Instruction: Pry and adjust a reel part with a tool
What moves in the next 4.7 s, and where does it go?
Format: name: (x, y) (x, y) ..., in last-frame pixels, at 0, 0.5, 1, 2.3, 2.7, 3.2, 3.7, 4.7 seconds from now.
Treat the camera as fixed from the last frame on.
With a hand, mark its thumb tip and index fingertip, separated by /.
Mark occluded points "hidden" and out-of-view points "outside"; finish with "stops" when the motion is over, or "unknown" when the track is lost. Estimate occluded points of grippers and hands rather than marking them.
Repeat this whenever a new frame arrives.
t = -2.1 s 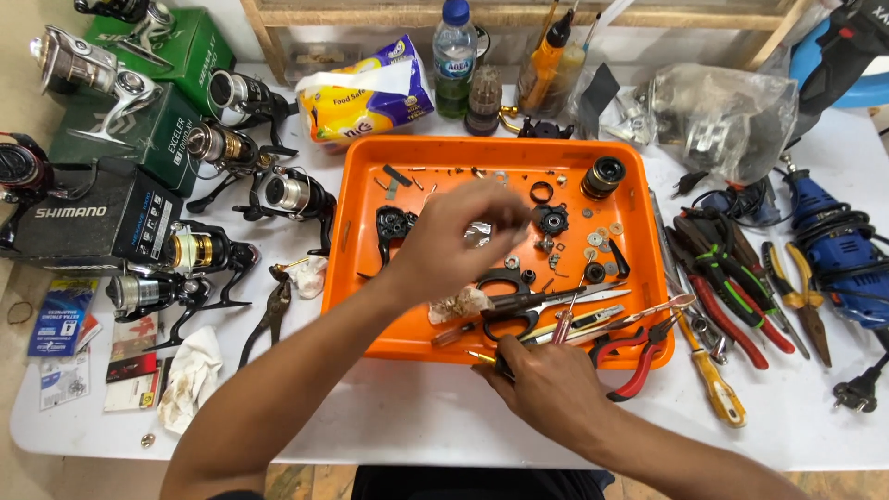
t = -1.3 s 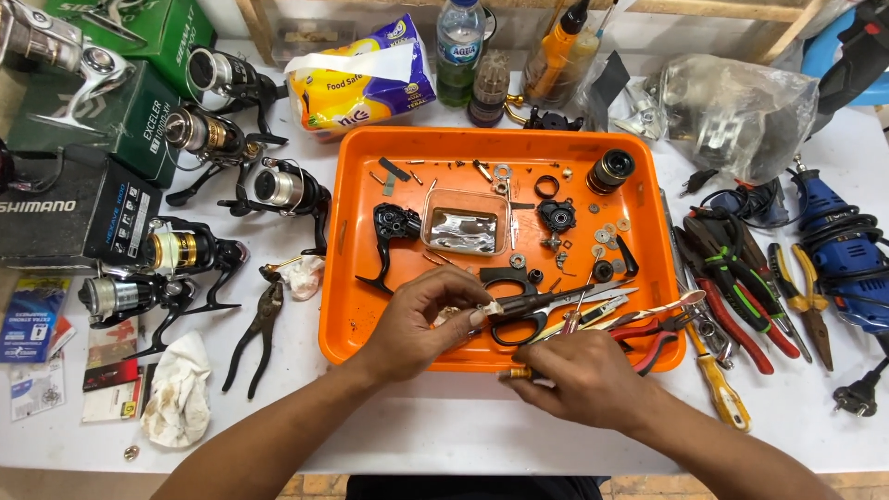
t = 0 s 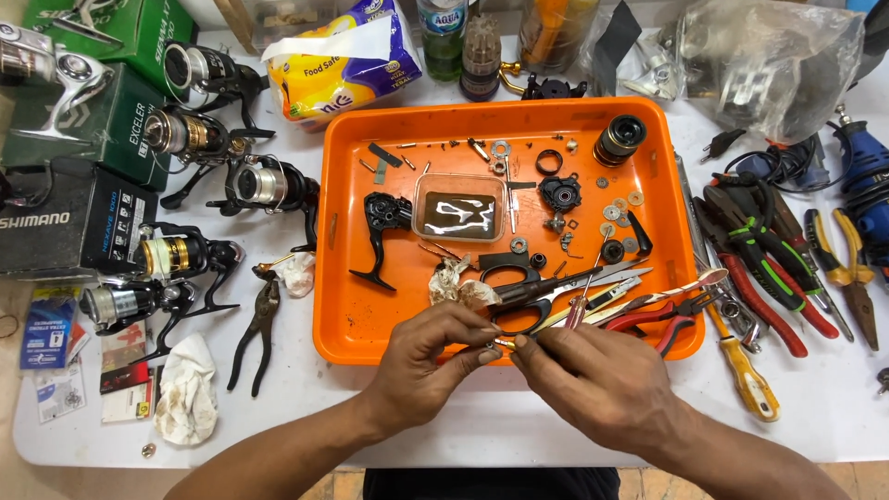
small black-handled tool with gold tip: (525, 347) (527, 349) (536, 371) (543, 387) (538, 385) (544, 392) (532, 384) (546, 388)
small metal reel part: (492, 344) (492, 348) (507, 378) (507, 392) (497, 393) (505, 393) (495, 378) (504, 393)
left hand: (494, 354)/(489, 345) (494, 357)/(489, 348) (505, 392)/(497, 378) (500, 404)/(497, 390) (497, 400)/(498, 382) (505, 408)/(508, 399) (499, 392)/(499, 383) (498, 399)/(507, 393)
right hand: (519, 353)/(521, 345) (516, 355)/(523, 344) (522, 382)/(536, 364) (525, 393)/(545, 381) (527, 388)/(545, 382) (529, 394)/(542, 391) (525, 382)/(543, 390) (527, 396)/(542, 393)

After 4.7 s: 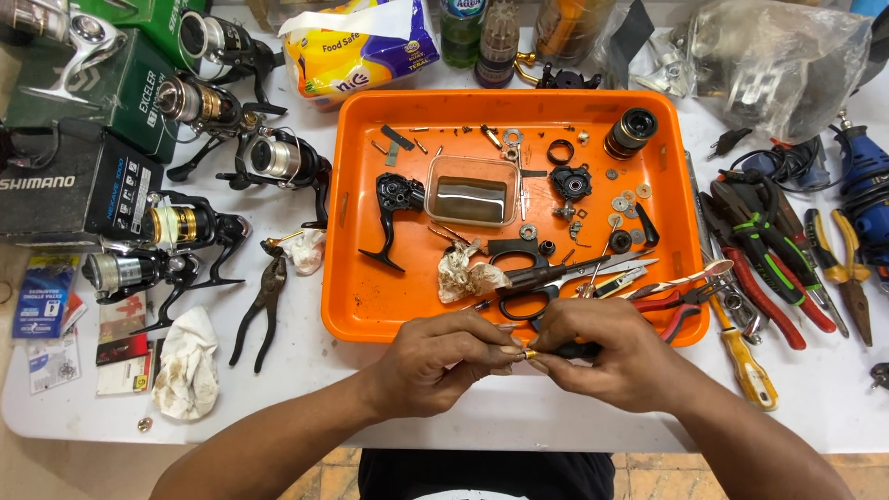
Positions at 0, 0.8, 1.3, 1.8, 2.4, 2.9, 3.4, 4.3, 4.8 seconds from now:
small black-handled tool with gold tip: (550, 353) (547, 346) (553, 348) (553, 353) (551, 353) (550, 340) (541, 333) stops
small metal reel part: (508, 357) (508, 349) (510, 356) (513, 357) (511, 359) (510, 345) (498, 329) stops
left hand: (503, 364)/(512, 357) (501, 348)/(513, 348) (505, 365)/(512, 355) (506, 367)/(511, 358) (504, 366)/(510, 360) (513, 373)/(515, 338) (487, 341)/(503, 308) (501, 344)/(496, 332) (498, 343)/(496, 328)
right hand: (532, 360)/(546, 358) (531, 353)/(544, 347) (527, 359)/(535, 353) (530, 363)/(552, 358) (527, 364)/(548, 359) (530, 349)/(538, 338) (539, 344)/(538, 329) (532, 343)/(527, 343) (524, 343)/(528, 341)

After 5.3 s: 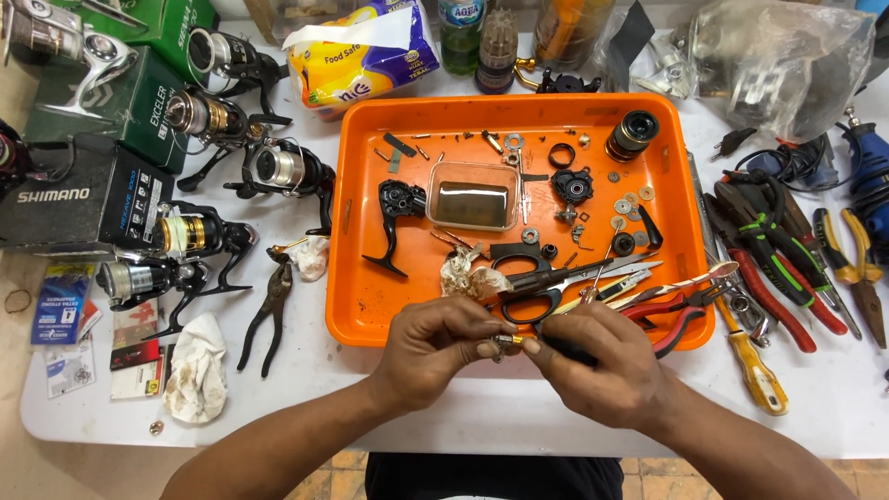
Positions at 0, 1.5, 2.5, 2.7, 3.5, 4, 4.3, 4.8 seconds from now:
left hand: (496, 351)/(494, 336) (497, 339)/(504, 329) (489, 336)/(500, 320) (489, 336)/(497, 318) (491, 335)/(497, 320) (495, 340)/(501, 329) (493, 332)/(505, 320) (489, 330)/(498, 317)

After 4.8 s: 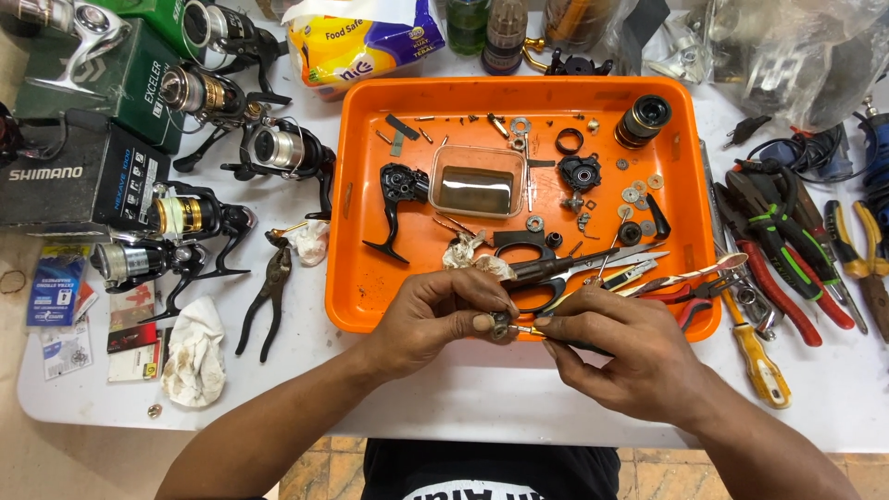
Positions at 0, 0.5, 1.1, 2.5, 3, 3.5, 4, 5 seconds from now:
right hand: (547, 340)/(543, 330) (544, 338)/(537, 326) (540, 331)/(543, 333) (533, 337)/(535, 329) (529, 341)/(528, 326) (533, 349)/(541, 341) (539, 340)/(536, 336) (531, 336)/(528, 321)

